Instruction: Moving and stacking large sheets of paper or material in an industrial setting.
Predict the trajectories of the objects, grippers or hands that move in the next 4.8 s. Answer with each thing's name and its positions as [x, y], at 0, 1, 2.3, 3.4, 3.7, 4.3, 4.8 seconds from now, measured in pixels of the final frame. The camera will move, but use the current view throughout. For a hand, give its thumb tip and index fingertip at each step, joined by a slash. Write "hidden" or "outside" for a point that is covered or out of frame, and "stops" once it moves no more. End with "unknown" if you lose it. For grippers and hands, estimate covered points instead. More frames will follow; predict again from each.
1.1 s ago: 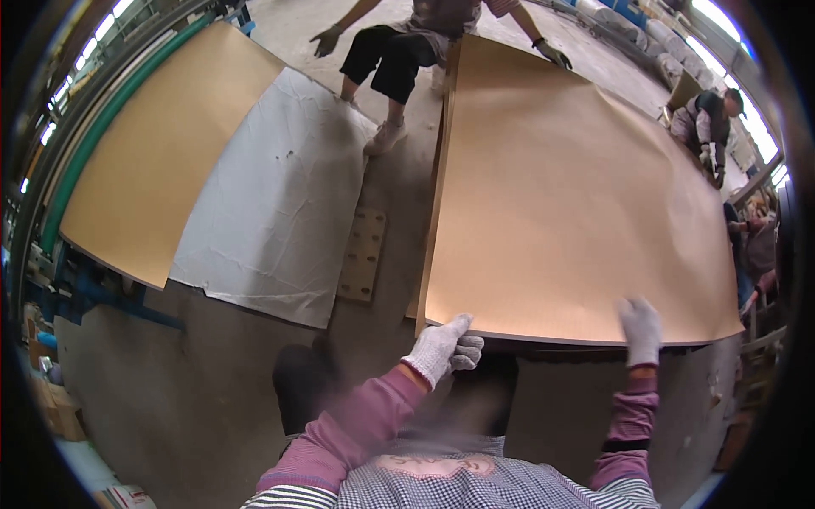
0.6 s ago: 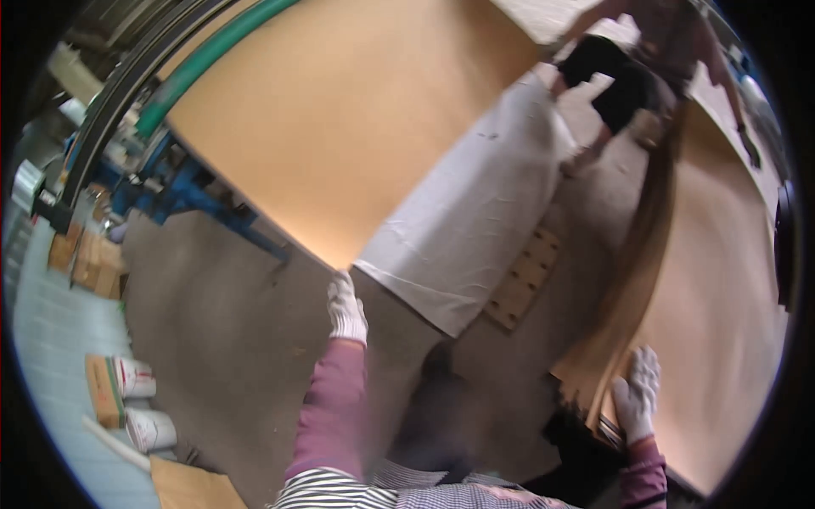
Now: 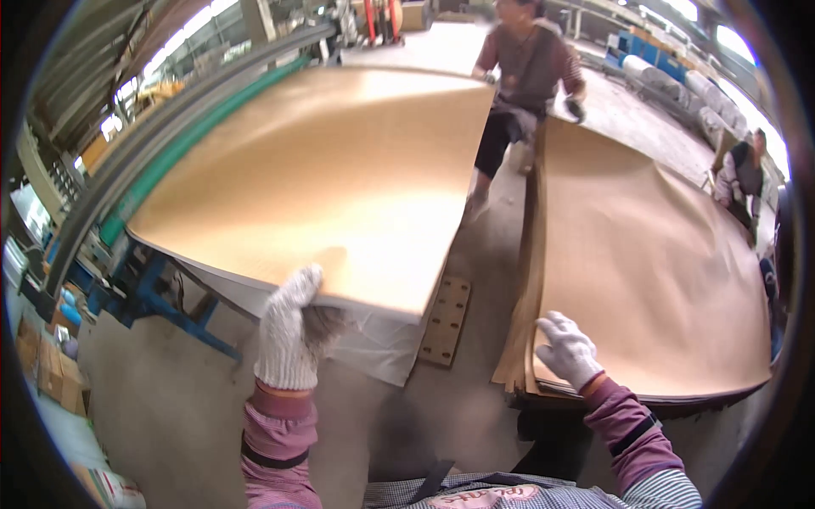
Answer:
large brown paper sheet: [331, 178] [441, 183] [449, 164] [487, 157] [545, 159] [590, 208] [659, 265]
left hand: [310, 271]/[327, 272] [626, 408]/[639, 375] [438, 325]/[464, 319] [199, 247]/[202, 247] [235, 239]/[244, 239] [253, 250]/[261, 250] [588, 356]/[586, 355]
right hand: [543, 347]/[545, 320] [606, 471]/[601, 438] [754, 381]/[732, 374] unknown

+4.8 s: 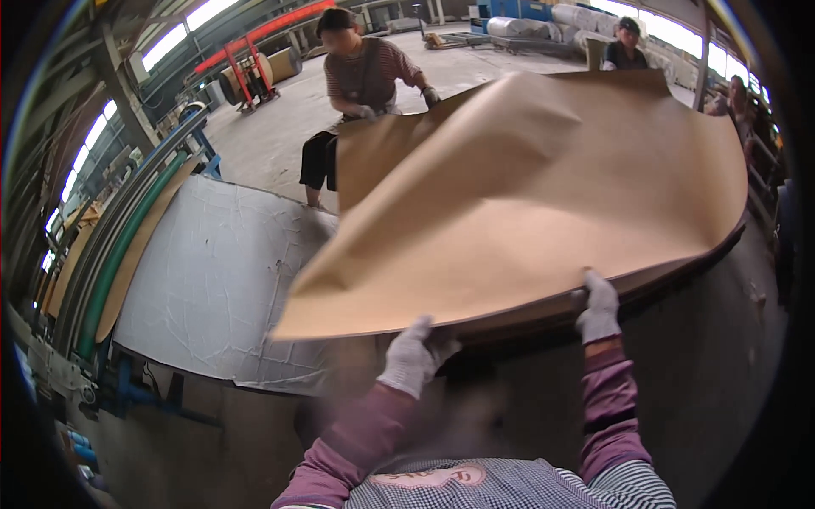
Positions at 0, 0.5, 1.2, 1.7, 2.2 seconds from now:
large brown paper sheet: [535, 204] [539, 218] [511, 195] stops
large brown paper sheet: [138, 242] [138, 242] [138, 242] [143, 296] [118, 276]
left hand: [422, 319]/[428, 319] [416, 338]/[422, 349] [282, 371]/[282, 363] [228, 364]/[234, 361] [177, 314]/[190, 311]
right hand: [592, 269]/[587, 272] [617, 296]/[617, 298] [445, 316]/[442, 291] [443, 314]/[440, 289] [404, 341]/[397, 331]

